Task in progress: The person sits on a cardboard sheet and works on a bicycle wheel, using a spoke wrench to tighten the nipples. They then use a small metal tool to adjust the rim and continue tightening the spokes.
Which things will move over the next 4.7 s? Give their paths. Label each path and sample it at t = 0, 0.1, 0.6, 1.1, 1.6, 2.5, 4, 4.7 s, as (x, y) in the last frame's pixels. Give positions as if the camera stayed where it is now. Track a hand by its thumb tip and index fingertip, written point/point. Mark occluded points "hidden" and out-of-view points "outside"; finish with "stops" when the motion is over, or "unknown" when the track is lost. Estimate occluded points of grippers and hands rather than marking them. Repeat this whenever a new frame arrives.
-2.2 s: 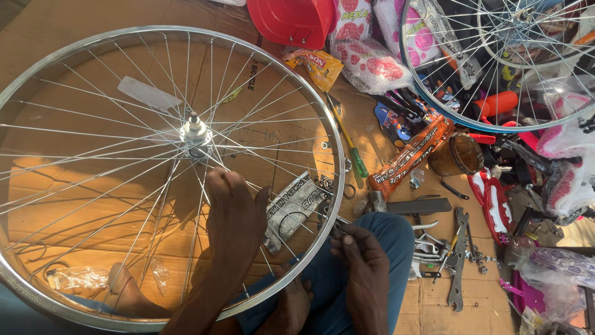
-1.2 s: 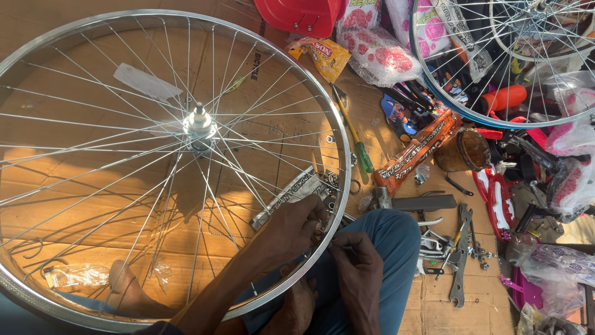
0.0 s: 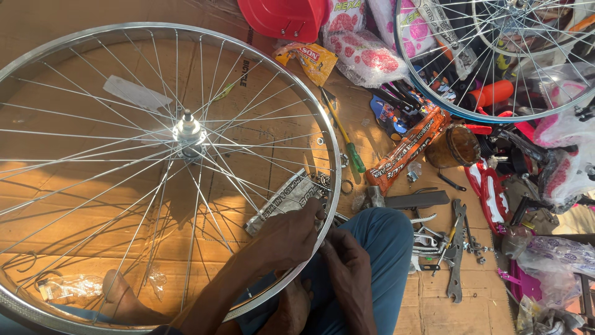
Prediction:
left hand: (316, 226)/(314, 217) (317, 227)/(314, 212) (315, 229)/(318, 204) (316, 227)/(317, 204) (317, 230)/(324, 202) (286, 287)/(275, 251) (312, 221)/(317, 214) (323, 220)/(322, 206)
right hand: (322, 244)/(319, 238) (321, 245)/(319, 236) (323, 241)/(318, 235) (336, 168)/(335, 161) (320, 171)/(321, 159) (348, 222)/(343, 218) (325, 239)/(331, 236) (322, 238)/(320, 231)

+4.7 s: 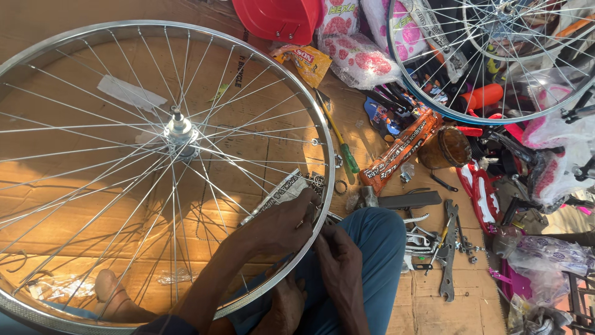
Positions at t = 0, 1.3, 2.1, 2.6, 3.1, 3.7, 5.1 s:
left hand: (316, 220)/(315, 206) (313, 220)/(317, 191) (203, 170)/(202, 150) (159, 153)/(153, 139) (203, 155)/(211, 158) (174, 169)/(192, 161) (303, 220)/(293, 214)
right hand: (316, 238)/(314, 230) (340, 163)/(344, 160) (307, 236)/(302, 245) (304, 237)/(301, 244) (324, 195)/(318, 203) (319, 195)/(312, 201) (312, 238)/(317, 235)

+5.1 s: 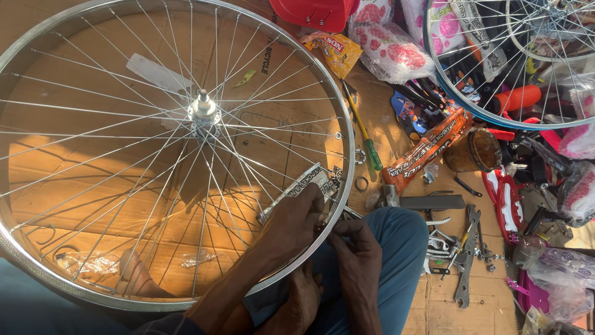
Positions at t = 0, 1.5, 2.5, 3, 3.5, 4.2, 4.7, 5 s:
left hand: (325, 215)/(315, 208) (323, 218)/(331, 198) (323, 215)/(324, 194) (328, 211)/(330, 192) (323, 213)/(326, 198) (337, 234)/(328, 215) (339, 232)/(331, 210) (333, 229)/(332, 206)
right hand: (331, 233)/(337, 231) (328, 232)/(326, 225) (347, 184)/(347, 174) (368, 172)/(369, 166) (346, 164)/(347, 162) (357, 168)/(357, 161) (344, 236)/(344, 230) (339, 240)/(344, 238)

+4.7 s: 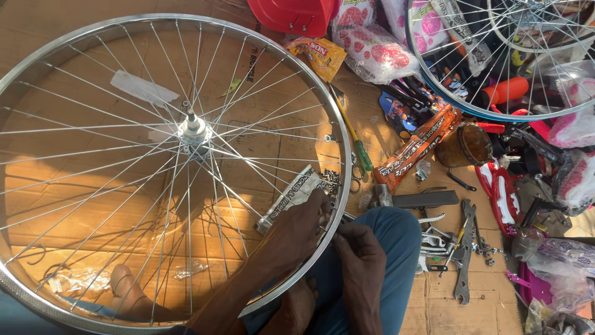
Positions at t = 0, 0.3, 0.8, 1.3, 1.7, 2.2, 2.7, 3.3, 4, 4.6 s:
left hand: (331, 233)/(322, 211) (326, 230)/(323, 207) (322, 229)/(322, 206) (324, 220)/(329, 207) (328, 225)/(328, 204) (328, 219)/(327, 201) (326, 220)/(330, 198) (324, 229)/(328, 198) (329, 220)/(332, 197) (228, 179)/(215, 149)
right hand: (337, 236)/(337, 230) (333, 241)/(337, 238) (332, 241)/(335, 239) (331, 237)/(329, 231) (330, 238)/(329, 230) (330, 238)/(329, 231) (357, 188)/(357, 179) (326, 170)/(326, 165) (321, 174)/(319, 165) (358, 161)/(358, 160)

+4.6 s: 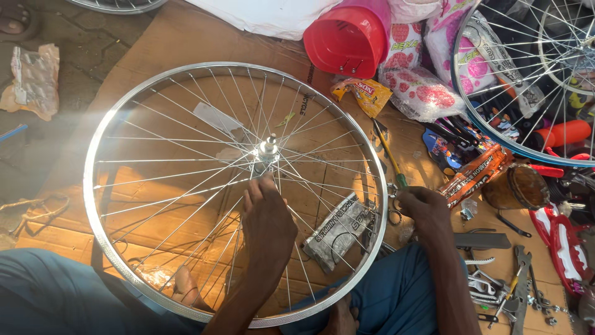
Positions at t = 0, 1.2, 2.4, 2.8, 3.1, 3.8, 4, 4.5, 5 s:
silver spoked bicycle wheel: (266, 158) (251, 161) (260, 156) (253, 157) stops
left hand: (281, 201)/(273, 173) (308, 207)/(300, 191) (365, 257)/(366, 247) (359, 245)/(353, 244) (356, 247)/(353, 246) (362, 243)/(363, 236) (362, 247)/(364, 240) (367, 251)/(367, 235) (369, 246)/(370, 226)
right hand: (402, 194)/(401, 194) (389, 232)/(383, 234) (381, 268)/(378, 254) (376, 265)/(378, 261) (372, 269)/(377, 266) (372, 263)/(368, 259) stops

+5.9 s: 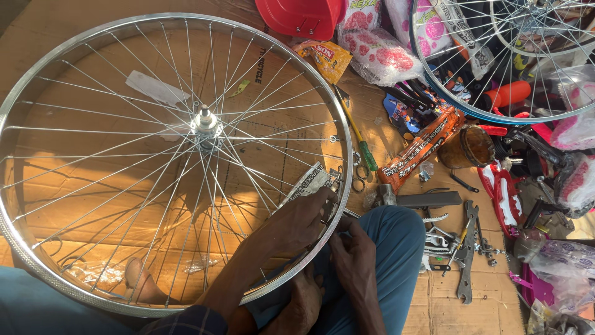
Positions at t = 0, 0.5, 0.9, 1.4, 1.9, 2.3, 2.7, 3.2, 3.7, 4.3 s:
left hand: (320, 216)/(330, 199) (335, 203)/(332, 181) (308, 203)/(308, 195) (337, 209)/(323, 215) (341, 218)/(336, 217) (337, 218)/(339, 203) (335, 218)/(337, 202) (337, 218)/(340, 195) (333, 218)/(337, 196) (328, 213)/(337, 197)
right hand: (331, 231)/(330, 225) (357, 231)/(355, 218) (336, 226)/(330, 232) (348, 212)/(346, 223) (356, 233)/(352, 224) (344, 237)/(350, 234) (344, 232)/(344, 227) (342, 231)/(339, 222) stops

